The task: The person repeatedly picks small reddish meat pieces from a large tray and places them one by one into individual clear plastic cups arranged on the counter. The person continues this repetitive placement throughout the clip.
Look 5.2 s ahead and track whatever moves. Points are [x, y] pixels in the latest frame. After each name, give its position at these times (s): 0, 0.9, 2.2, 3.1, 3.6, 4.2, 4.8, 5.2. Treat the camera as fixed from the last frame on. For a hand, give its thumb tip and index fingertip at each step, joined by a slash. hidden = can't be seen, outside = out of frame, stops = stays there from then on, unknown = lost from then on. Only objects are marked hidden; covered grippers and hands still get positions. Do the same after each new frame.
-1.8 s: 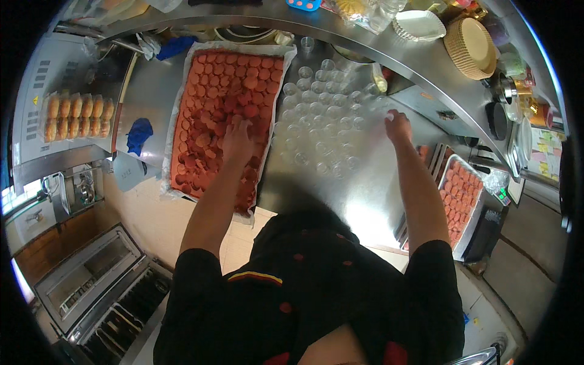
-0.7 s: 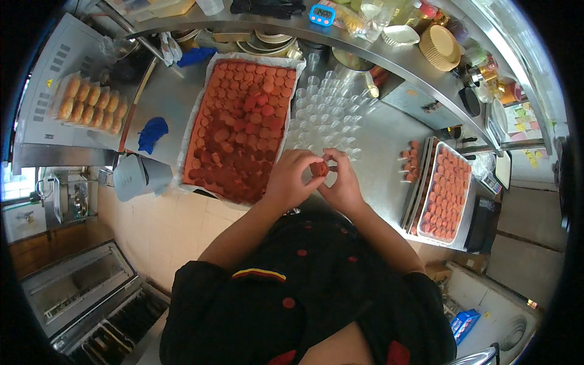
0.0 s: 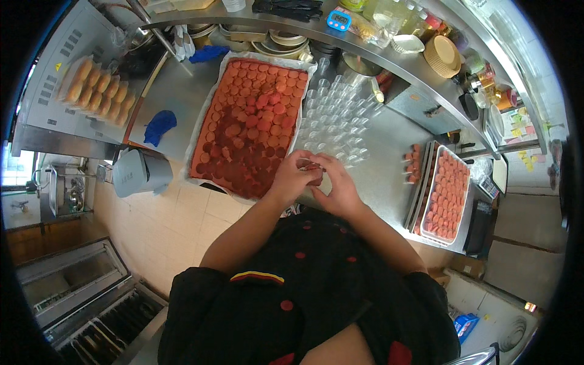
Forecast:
red cake round: [313, 173] [327, 174] [400, 155] stops
clear plastic cup: [315, 176] [328, 173] [399, 156] stops
red cake round: hidden hidden hidden [339, 158] [330, 169] [327, 171] [335, 166] [378, 171]
clear plastic cup: hidden hidden [368, 164] [343, 164] [333, 172] [328, 174] [337, 172] [378, 173]
left hand: [319, 171]/[316, 159] [324, 163]/[322, 156] [233, 144]/[233, 130] [336, 169]/[339, 150] [327, 169]/[320, 152] [328, 165]/[329, 159] [332, 164]/[330, 156] [332, 172]/[332, 164]
right hand: [313, 186]/[314, 161] [324, 180]/[326, 156] [365, 172]/[371, 153] [336, 174]/[340, 152] [325, 181]/[331, 160] [324, 182]/[326, 159] [333, 178]/[336, 158] [374, 174]/[380, 165]

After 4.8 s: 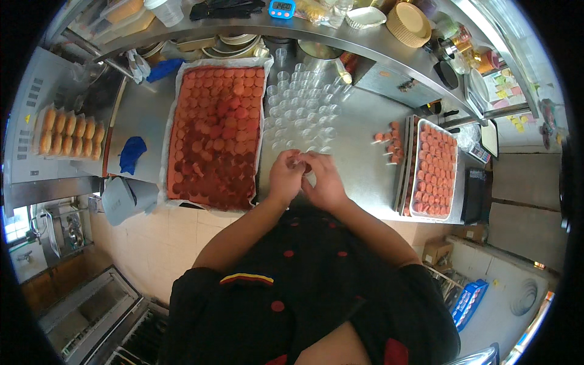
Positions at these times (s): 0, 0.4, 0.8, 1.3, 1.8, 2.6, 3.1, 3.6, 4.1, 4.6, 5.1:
red cake round: [304, 167] [355, 159] [378, 151] stops
clear plastic cup: [307, 172] [355, 160] [377, 152] stops
red cake round: hidden hidden hidden hidden [194, 166] [289, 176] [288, 177] [294, 175] [306, 171] [360, 152] [376, 154]
clear plastic cup: hidden hidden hidden [321, 146] [325, 139] [298, 176] [291, 181] [296, 178] [308, 176] [359, 152] [375, 155]
left hand: [302, 163]/[300, 154] [305, 170]/[304, 161] [288, 173]/[288, 165] [198, 171]/[189, 167] [204, 165]/[196, 160] [293, 185]/[294, 166] [290, 173]/[286, 158] [298, 164]/[298, 157] [307, 162]/[306, 155] [288, 167]/[286, 160] [211, 181]/[205, 175]
right hand: [304, 179]/[303, 158] [352, 163]/[357, 152] [341, 149]/[344, 134] [323, 151]/[321, 143] [325, 146]/[327, 142] [293, 185]/[298, 155] [287, 186]/[289, 161] [295, 185]/[288, 162] [305, 178]/[300, 158] [354, 150]/[362, 144] [365, 128]/[368, 115]

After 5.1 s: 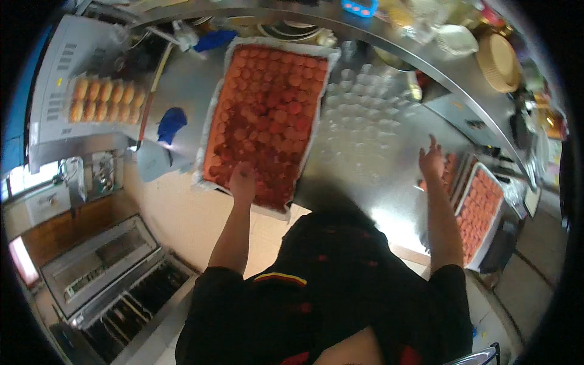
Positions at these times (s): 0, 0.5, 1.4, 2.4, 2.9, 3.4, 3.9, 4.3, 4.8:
red cake round: hidden hidden [311, 209] [331, 219] [355, 203] [369, 191] [424, 198] [436, 191] [436, 191]
clear plastic cup: hidden [421, 135] [329, 211] [333, 223] [354, 207] [371, 199] [424, 198] [435, 192] [435, 192]
left hand: [252, 170]/[246, 162] [246, 160]/[238, 153] [319, 203]/[315, 181] [334, 197]/[334, 185] [350, 181]/[352, 174] [366, 179]/[368, 170] [311, 163]/[307, 160] [264, 145]/[262, 128] [276, 149]/[270, 134]
right hand: [422, 150]/[429, 137] [417, 134]/[421, 132] [328, 206]/[335, 186] [329, 214]/[332, 196] [347, 198]/[351, 181] [363, 198]/[370, 181] [418, 197]/[428, 191] [376, 194]/[386, 174] [366, 193]/[374, 176]

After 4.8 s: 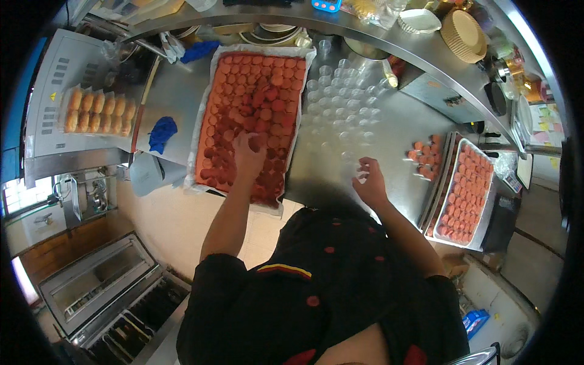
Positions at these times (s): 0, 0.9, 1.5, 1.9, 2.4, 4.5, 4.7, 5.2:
red cake round: [256, 142] [317, 198] [320, 209] [329, 202] [330, 196] [408, 187] stops
clear plastic cup: [361, 173] [323, 201] [321, 212] [331, 208] [333, 205] [407, 188] stops
clear plastic cup: hidden hidden hidden hidden hidden [334, 176] [332, 183] [323, 191]
left hand: [262, 146]/[255, 133] [320, 187]/[321, 175] [325, 190]/[331, 187] [330, 186]/[331, 180] [333, 187]/[336, 180] [322, 181]/[321, 162] [323, 189]/[322, 171] [321, 185]/[322, 168]
right hand: [353, 179]/[359, 162] [320, 196]/[322, 180] [320, 207]/[316, 188] [327, 205]/[326, 186] [330, 206]/[334, 184] [323, 183]/[334, 154] [322, 190]/[332, 161] [317, 192]/[319, 171]

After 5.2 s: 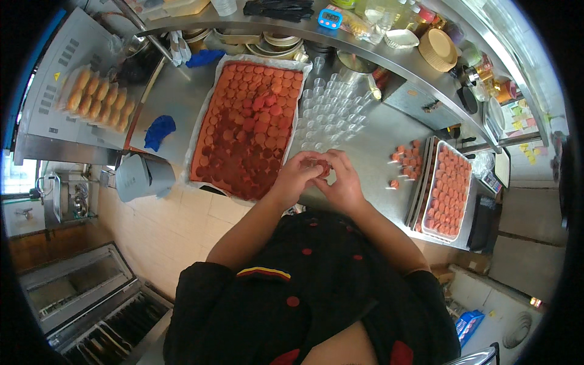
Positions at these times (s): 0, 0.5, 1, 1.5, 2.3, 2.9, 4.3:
red cake round: [321, 169] [323, 170] [321, 171] [330, 170] [376, 174] [401, 177] [401, 177]
clear plastic cup: [324, 172] [329, 172] [326, 179] [333, 177] [377, 177] [400, 177] [400, 177]
red cake round: hidden hidden hidden hidden hidden [222, 134] [319, 175]
clear plastic cup: hidden hidden hidden hidden hidden [338, 172] [322, 178]
left hand: [321, 169]/[320, 156] [326, 170]/[324, 159] [324, 166]/[322, 158] [326, 165]/[328, 158] [242, 153]/[237, 148] [231, 139]/[223, 137] [320, 170]/[320, 163]
right hand: [317, 177]/[320, 155] [316, 180]/[320, 158] [322, 181]/[321, 159] [329, 181]/[331, 160] [371, 182]/[378, 165] [336, 177]/[337, 162] [318, 181]/[317, 160]

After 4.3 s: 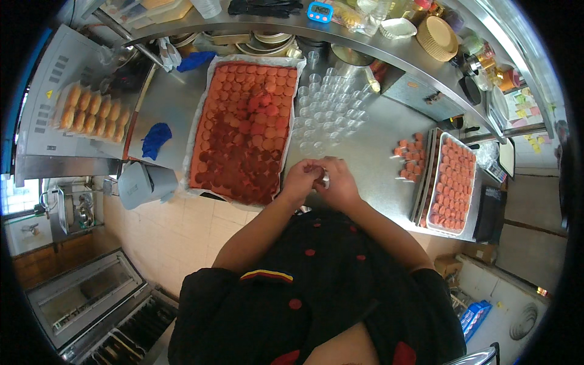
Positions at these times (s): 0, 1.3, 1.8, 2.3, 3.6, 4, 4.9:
red cake round: [319, 176] hidden [405, 173] [405, 173] [405, 173] [405, 173] hidden
clear plastic cup: [323, 180] hidden [404, 174] [404, 174] [404, 174] [404, 174] hidden
red cake round: hidden hidden [269, 144] [337, 164] [319, 174] [322, 173] hidden
clear plastic cup: hidden hidden [336, 149] [338, 173] [322, 179] [326, 181] hidden
left hand: [320, 171]/[320, 164] [241, 134]/[230, 131] [280, 148]/[270, 136] [337, 174]/[338, 154] [317, 168]/[319, 162] [323, 169]/[326, 162] [261, 136]/[253, 131]
right hand: [319, 183]/[316, 162] [377, 161]/[383, 148] [335, 156]/[337, 142] [334, 176]/[336, 155] [320, 184]/[318, 162] [322, 184]/[322, 162] [373, 153]/[380, 141]

